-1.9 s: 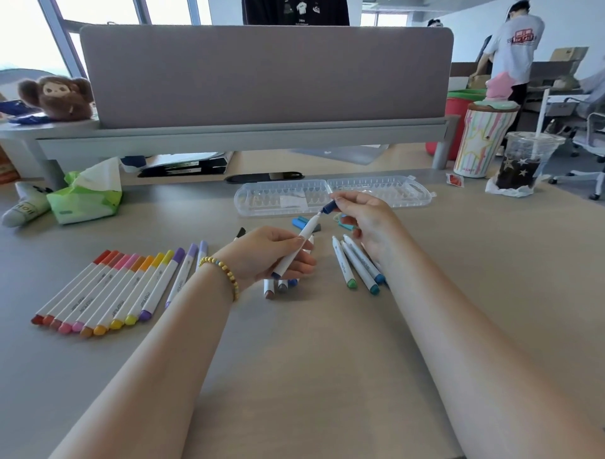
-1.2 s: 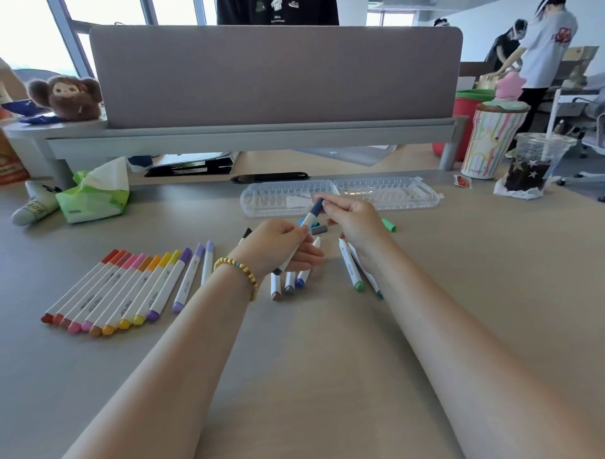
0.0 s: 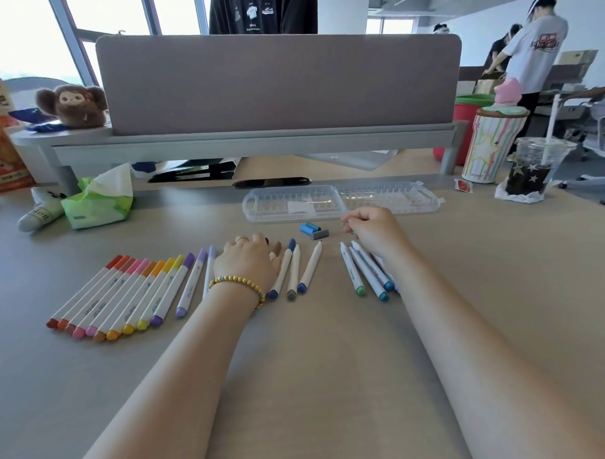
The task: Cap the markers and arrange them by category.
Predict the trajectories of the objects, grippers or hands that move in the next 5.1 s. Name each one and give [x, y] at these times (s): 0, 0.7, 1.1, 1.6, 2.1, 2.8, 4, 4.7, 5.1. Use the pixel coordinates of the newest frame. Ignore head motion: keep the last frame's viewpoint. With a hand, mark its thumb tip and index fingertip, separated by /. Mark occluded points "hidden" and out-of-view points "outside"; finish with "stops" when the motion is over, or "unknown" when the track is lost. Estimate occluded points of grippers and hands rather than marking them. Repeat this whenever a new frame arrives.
royal blue marker: [310, 268] [334, 239] [337, 201] [330, 235] [330, 265] [321, 268] [289, 255] [286, 270] [286, 270]
royal blue cap: hidden [371, 217] [367, 218] [363, 194] [355, 219] [336, 230] [291, 238] [290, 244] [290, 244]
left hand: [276, 247]/[258, 240] [326, 244]/[307, 256] [327, 203]/[328, 220] [327, 223]/[332, 231] [338, 244]/[338, 244] [329, 250]/[331, 254] [289, 243]/[273, 260] [360, 245]/[349, 241] [351, 251]/[344, 239]
right hand: [356, 220]/[338, 220] [390, 225]/[375, 228] [379, 216]/[373, 215] [366, 198]/[356, 187] [360, 212]/[355, 209] [343, 218]/[329, 219] [362, 215]/[344, 213] [398, 222]/[390, 234] [393, 252]/[397, 254]

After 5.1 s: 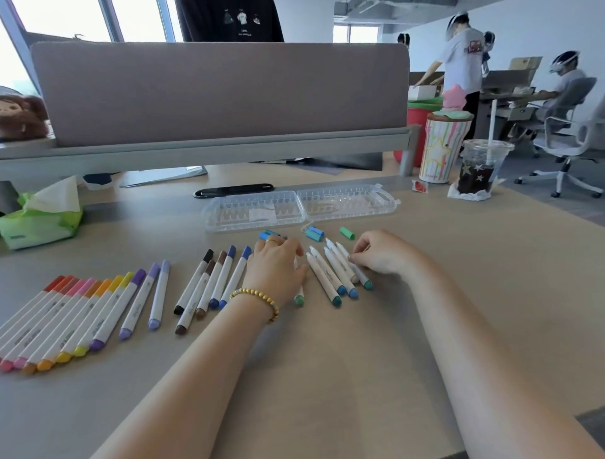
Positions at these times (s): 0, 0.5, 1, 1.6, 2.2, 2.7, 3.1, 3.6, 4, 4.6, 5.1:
sky blue marker: [328, 271] [328, 271] [316, 273] [259, 232] [256, 236] [234, 238] [230, 238] [258, 259] [262, 262] [250, 263] [246, 277]
sky blue cap: [266, 237] [266, 237] [266, 237] [266, 237] [266, 237] [266, 237] [258, 226] [298, 223] [297, 224] [276, 228] [254, 241]
dark teal marker: [323, 279] [323, 279] [312, 301] [283, 290] stops
left hand: [307, 257]/[301, 245] [325, 259]/[314, 257] [321, 269]/[304, 281] [262, 233]/[257, 251] [259, 243]/[253, 252] [243, 238]/[245, 243] [237, 229]/[244, 240] [269, 248]/[276, 258] [274, 250]/[281, 261] [266, 246]/[274, 257] [255, 246]/[245, 265]
right hand: [348, 256]/[352, 257] [341, 263]/[348, 263] [342, 263]/[344, 262] [343, 241]/[341, 242] [340, 222]/[330, 221] [264, 221]/[264, 225] [259, 223]/[268, 224] [304, 218]/[302, 214] [302, 218]/[297, 215] [286, 224]/[271, 217] [321, 240]/[320, 245]

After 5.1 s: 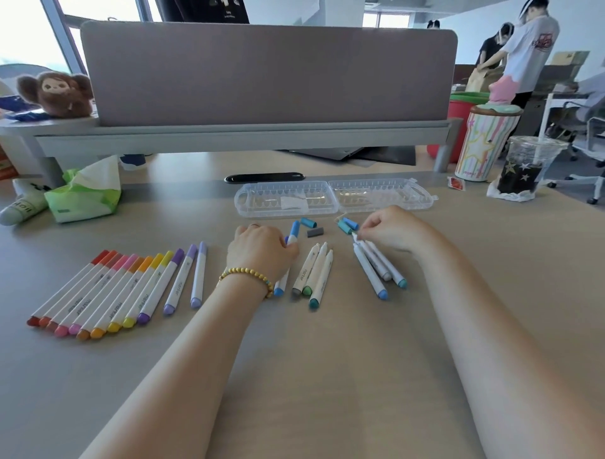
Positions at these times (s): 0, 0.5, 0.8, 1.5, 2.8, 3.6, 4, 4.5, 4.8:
sky blue marker: [286, 263] [282, 275] [279, 278] stops
sky blue cap: [294, 228] [287, 240] hidden hidden hidden hidden hidden hidden hidden
pale blue marker: [370, 271] [370, 271] [365, 273] [297, 221] [323, 234] [311, 228] [299, 219] [291, 264] [286, 279]
pale blue cap: [351, 223] [351, 223] [351, 223] [351, 223] [356, 205] [337, 204] [309, 192] [294, 240] hidden
left hand: [292, 234]/[281, 252] [285, 234]/[276, 245] [289, 233]/[283, 247] [299, 223]/[303, 229] [318, 239]/[324, 244] [312, 226]/[321, 239] [301, 214]/[298, 234] [295, 244]/[278, 261] [304, 241]/[294, 246]
right hand: [359, 232]/[357, 237] [356, 250]/[378, 250] [345, 249]/[361, 255] [365, 211]/[356, 209] [362, 204]/[354, 196] [345, 198]/[332, 198] [368, 194]/[364, 180] [370, 220]/[357, 222] [379, 238]/[381, 244]

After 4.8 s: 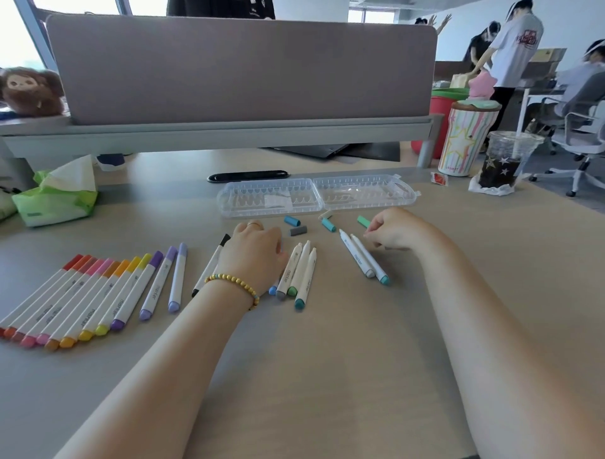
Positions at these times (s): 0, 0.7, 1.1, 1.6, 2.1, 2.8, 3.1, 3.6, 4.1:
dark gray marker: [289, 270] [300, 264] [285, 206] [266, 205] [284, 219] [301, 244] [303, 247] [298, 241] [308, 228]
dark gray cap: [298, 231] [298, 231] [298, 231] [296, 230] [337, 195] [338, 203] [329, 210] [321, 213] [322, 203]
left hand: [286, 240]/[277, 245] [306, 253]/[286, 262] [287, 195]/[288, 211] [269, 201]/[276, 209] [289, 207]/[298, 217] [309, 234]/[317, 243] [314, 234]/[320, 245] [307, 230]/[314, 243] [310, 220]/[320, 233]
right hand: [362, 235]/[364, 240] [348, 242]/[361, 257] [352, 210]/[345, 214] [296, 227]/[298, 224] [335, 190]/[328, 186] [343, 199]/[337, 201] [333, 202]/[322, 205] [327, 201]/[314, 199] [322, 198]/[311, 191]

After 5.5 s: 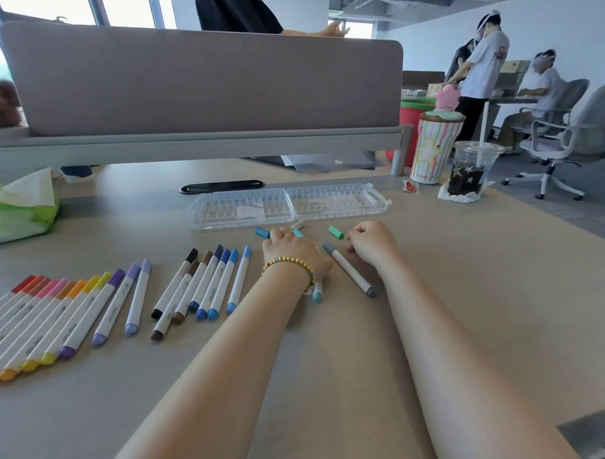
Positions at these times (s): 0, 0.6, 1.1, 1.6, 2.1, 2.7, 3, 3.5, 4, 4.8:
light gray marker: [302, 265] [253, 231] [268, 238] [288, 255] [299, 264] [297, 259] [298, 250] [336, 234] [374, 271] [350, 274]
light gray cap: [298, 225] [298, 225] [302, 224] [328, 220] [332, 227] [318, 231] [318, 225] [340, 199] [354, 240] [332, 248]
turquoise marker: [318, 287] [310, 274] stops
left hand: [322, 252]/[296, 244] [254, 205]/[264, 225] [273, 223]/[279, 232] [292, 249]/[301, 248] [305, 255]/[310, 252] [300, 249]/[308, 265] [298, 242]/[307, 255] [314, 230]/[323, 250] [255, 260]/[250, 268] [270, 259]/[253, 280]
right hand: [352, 228]/[345, 237] [320, 219]/[307, 221] [307, 221]/[307, 222] [333, 216]/[331, 220] [341, 217]/[333, 221] [329, 223]/[316, 218] [329, 221]/[316, 210] [337, 208]/[339, 182] [350, 236]/[352, 247] [336, 249]/[338, 238]

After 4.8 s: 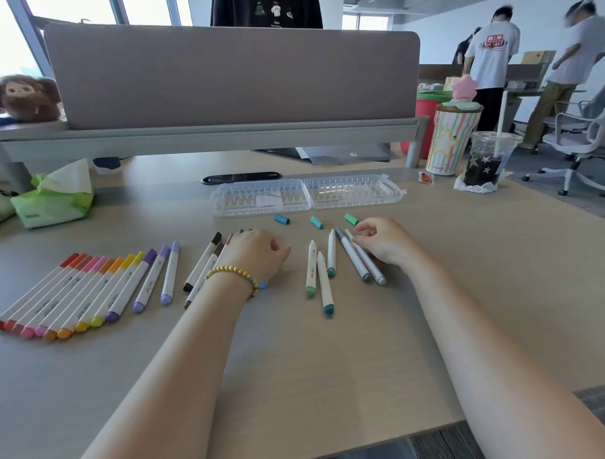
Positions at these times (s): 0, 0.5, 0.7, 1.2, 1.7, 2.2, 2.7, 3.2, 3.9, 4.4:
dark teal marker: [324, 284] [324, 284] [302, 283] [302, 282] [300, 246] [258, 226] [280, 232] [294, 239] [289, 235] [276, 254]
dark teal cap: [282, 220] [282, 220] [282, 220] [282, 220] [282, 220] [276, 214] [322, 193] [322, 201] [306, 202] [289, 235]
green marker: [311, 269] [304, 269] [301, 260] [298, 256] [284, 267] stops
left hand: [290, 241]/[274, 260] [317, 259]/[291, 272] [312, 252]/[289, 270] [308, 243]/[279, 258] [305, 229]/[293, 248] [259, 210]/[267, 219] [289, 220]/[294, 225] [307, 226]/[311, 232] [298, 223]/[305, 234] [286, 237]/[269, 255]
right hand: [352, 234]/[354, 224] [352, 235]/[353, 226] [352, 234]/[354, 226] [353, 232]/[352, 227] [363, 209]/[353, 205] [278, 214]/[283, 213] [325, 191]/[323, 189] [328, 196]/[326, 193] [317, 200]/[302, 190] [341, 221]/[330, 227]

